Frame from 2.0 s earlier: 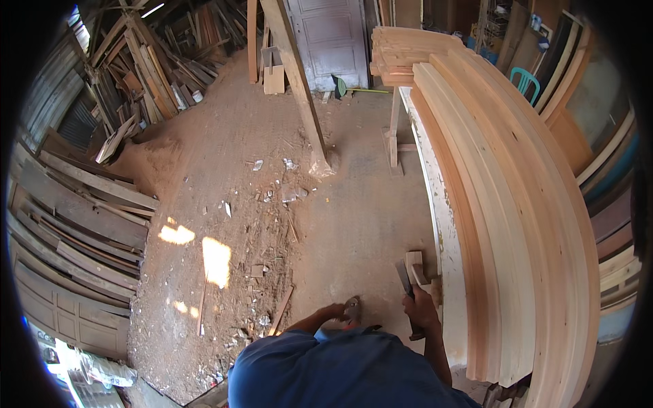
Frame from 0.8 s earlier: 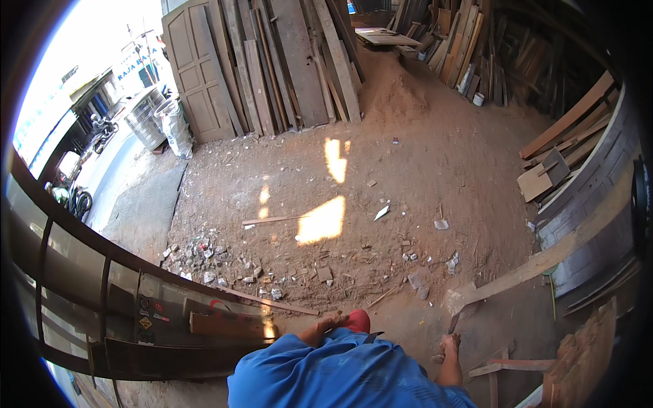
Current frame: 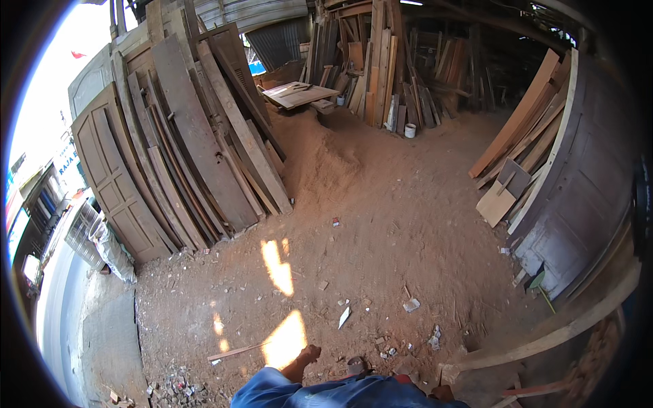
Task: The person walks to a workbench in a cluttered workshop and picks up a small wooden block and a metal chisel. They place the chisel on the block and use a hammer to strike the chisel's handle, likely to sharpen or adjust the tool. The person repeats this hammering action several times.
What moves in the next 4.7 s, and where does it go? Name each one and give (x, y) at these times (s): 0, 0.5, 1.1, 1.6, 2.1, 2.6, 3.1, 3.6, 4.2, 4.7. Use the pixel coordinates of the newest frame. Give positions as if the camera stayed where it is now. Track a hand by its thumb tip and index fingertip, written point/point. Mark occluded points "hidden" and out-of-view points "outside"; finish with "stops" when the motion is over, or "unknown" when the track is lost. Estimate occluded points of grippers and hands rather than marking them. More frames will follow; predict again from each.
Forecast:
wide metal chisel with wooden handle: (440, 384) (434, 321) (419, 249) (427, 246) (424, 202) (420, 170) (408, 157) (403, 142) (391, 114) (387, 114)
left hand: (320, 350)/(319, 355) (352, 340)/(348, 343) (358, 284)/(359, 283) (346, 252)/(346, 254) (357, 199)/(355, 201) (358, 196)/(356, 198) (354, 163)/(353, 165) (361, 143)/(361, 145) (359, 129)/(358, 132) (336, 105)/(336, 111)
right hand: (428, 389)/(427, 390) (419, 340)/(418, 342) (417, 256)/(417, 259) (424, 250)/(424, 253) (421, 223)/(422, 226) (418, 172)/(418, 174) (406, 159)/(406, 161) (402, 143)/(403, 147) (389, 114)/(389, 116) (386, 114)/(386, 116)

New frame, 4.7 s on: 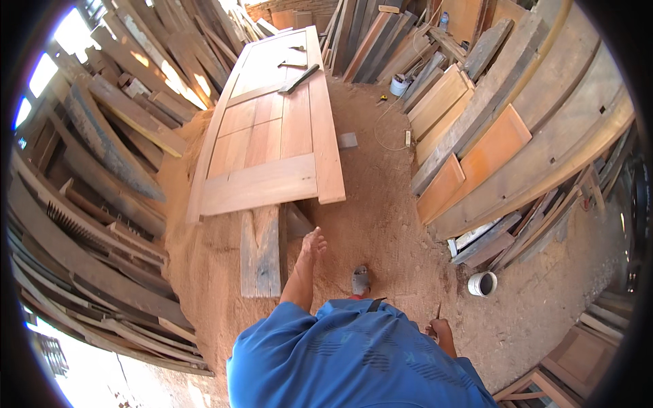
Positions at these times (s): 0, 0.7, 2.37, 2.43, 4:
wide metal chisel with wooden handle: (437, 319) hidden hidden hidden (306, 30)
left hand: (318, 229)/(319, 233) (314, 199)/(314, 204) (316, 102)/(300, 104) (316, 102)/(300, 105) (309, 35)/(310, 37)
right hand: (432, 323)/(429, 325) (435, 250)/(436, 254) (403, 104)/(402, 105) (402, 105)/(402, 107) (309, 33)/(308, 35)

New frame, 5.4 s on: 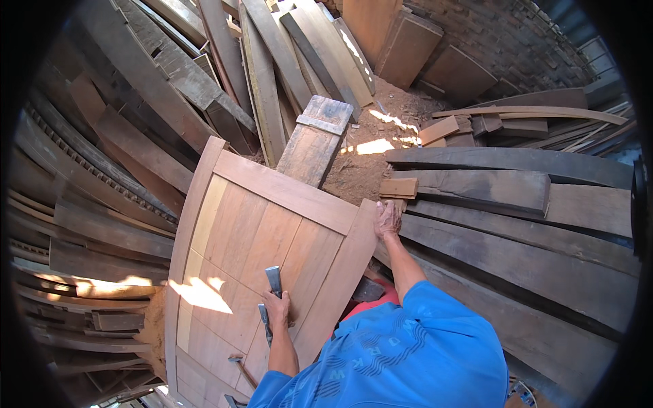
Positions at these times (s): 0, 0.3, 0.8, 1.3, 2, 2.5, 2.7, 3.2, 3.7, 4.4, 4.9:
wide metal chisel with wooden handle: (276, 287) (277, 285) (279, 287) (278, 294) (278, 294) (278, 294) (278, 294) (278, 294) (278, 294) (281, 296) (289, 285)
small wooden block: hidden hidden hidden hidden (344, 145) (344, 156) (347, 155) (358, 147) (296, 216) (278, 351) (282, 362)
left hand: (284, 294)/(270, 292) (286, 291)/(271, 289) (285, 291)/(267, 289) (303, 200)/(279, 196) (308, 200)/(278, 203) (308, 201)/(281, 204) (305, 201)/(279, 198) (306, 197)/(280, 191) (291, 230)/(285, 218) (281, 355)/(277, 344) (287, 366)/(280, 357)
right hand: (379, 204)/(387, 204) (382, 201)/(388, 205) (387, 204)/(391, 209) (392, 173)/(392, 178) (350, 153)/(353, 157) (355, 153)/(358, 155) (377, 163)/(380, 160) (373, 156)/(379, 149) (314, 216)/(317, 210) (289, 285)/(291, 276) (293, 286)/(296, 281)

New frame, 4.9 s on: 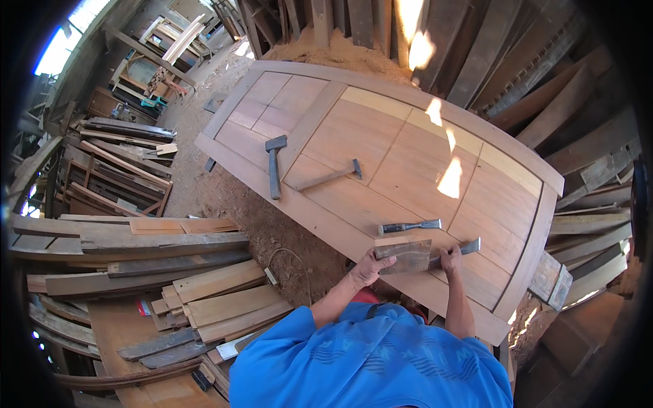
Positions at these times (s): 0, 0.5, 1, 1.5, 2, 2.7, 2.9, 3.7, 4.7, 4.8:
wide metal chisel with wooden handle: (454, 253) (432, 252) (321, 185) (289, 163) (283, 155) (250, 140) (249, 139) (250, 136) (225, 137) (225, 137)
dark hatchet-shaped hammer: (274, 165) (274, 165) (274, 165) (274, 165) (279, 161) (243, 143) (243, 144) (255, 135) (234, 138) (234, 138)
small wooden block: (403, 256) (300, 228) (252, 252) (238, 236) (219, 207) (192, 188) (185, 194) (188, 158) (191, 127) (192, 124)
left hand: (394, 260)/(399, 247) (300, 235)/(303, 224) (258, 259)/(257, 252) (244, 244)/(245, 241) (224, 214)/(224, 211) (196, 194)/(198, 193) (189, 198)/(190, 198) (191, 164)/(193, 164) (195, 130)/(199, 127) (196, 126)/(200, 123)
right hand: (445, 252)/(448, 254) (439, 236)/(446, 237) (322, 172)/(322, 174) (290, 162)/(305, 161) (291, 163)/(303, 157) (259, 138)/(264, 142) (257, 139)/(268, 140) (265, 140)/(275, 139) (232, 136)/(238, 134) (235, 134)/(241, 133)

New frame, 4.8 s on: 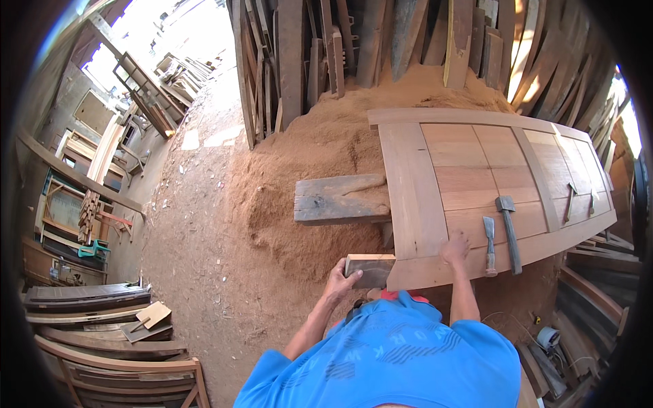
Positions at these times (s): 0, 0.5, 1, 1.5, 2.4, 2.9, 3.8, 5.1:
dark hatchet-shaped hammer: (509, 233) (508, 232) (495, 232) (501, 246) (393, 282) (420, 212) (381, 205) (351, 217)
small wooden block: (369, 270) (381, 235) (424, 218) (424, 203) (447, 197) (447, 197) (447, 197) (423, 204)
left hand: (361, 272)/(358, 262) (368, 239)/(366, 231) (405, 223)/(409, 213) (410, 199)/(419, 193) (406, 205)/(417, 181) (403, 203)/(416, 180) (423, 204)/(434, 185) (419, 203)/(443, 194)
right hand: (448, 240)/(457, 232) (499, 245)/(512, 240) (489, 244)/(495, 242) (481, 261)/(489, 265) (387, 271)/(387, 281) (400, 206)/(407, 219) (389, 201)/(389, 211) (371, 205)/(372, 215)

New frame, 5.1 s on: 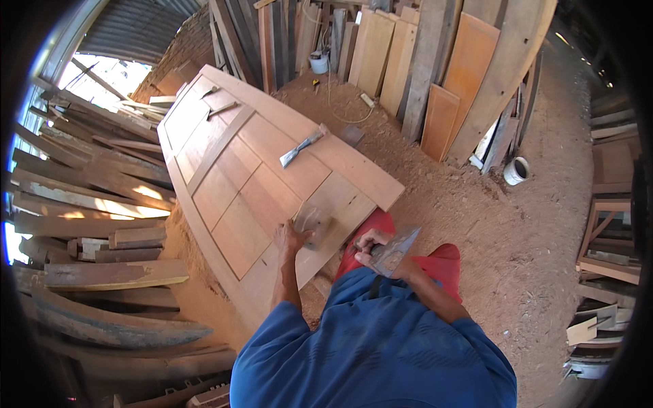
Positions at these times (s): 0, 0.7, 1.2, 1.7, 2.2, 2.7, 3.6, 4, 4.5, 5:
wide metal chisel with wooden handle: (303, 146) (303, 146) (303, 146) (303, 146) (303, 146) (303, 146) (303, 146) (311, 159) (251, 173) (284, 193)
dark hatchet-shaped hammer: (389, 253) (386, 242) (386, 242) (388, 242) (384, 240) (383, 239) (383, 246) (374, 237) (375, 223) (421, 187)
left hand: (313, 234)/(288, 219) (307, 231)/(303, 224) (304, 226)/(322, 223) (305, 227)/(325, 229) (304, 232)/(301, 225) (307, 234)/(296, 223) (328, 157)/(312, 137) (317, 157)/(315, 149) (252, 158)/(247, 154) (300, 168)/(294, 169)
right hand: (358, 256)/(364, 249) (357, 248)/(364, 240) (357, 248)/(363, 240) (356, 248)/(362, 240) (354, 246)/(360, 239) (352, 246)/(358, 238) (351, 251)/(357, 244) (344, 244)/(350, 237) (345, 241)/(352, 234) (370, 204)/(387, 183)

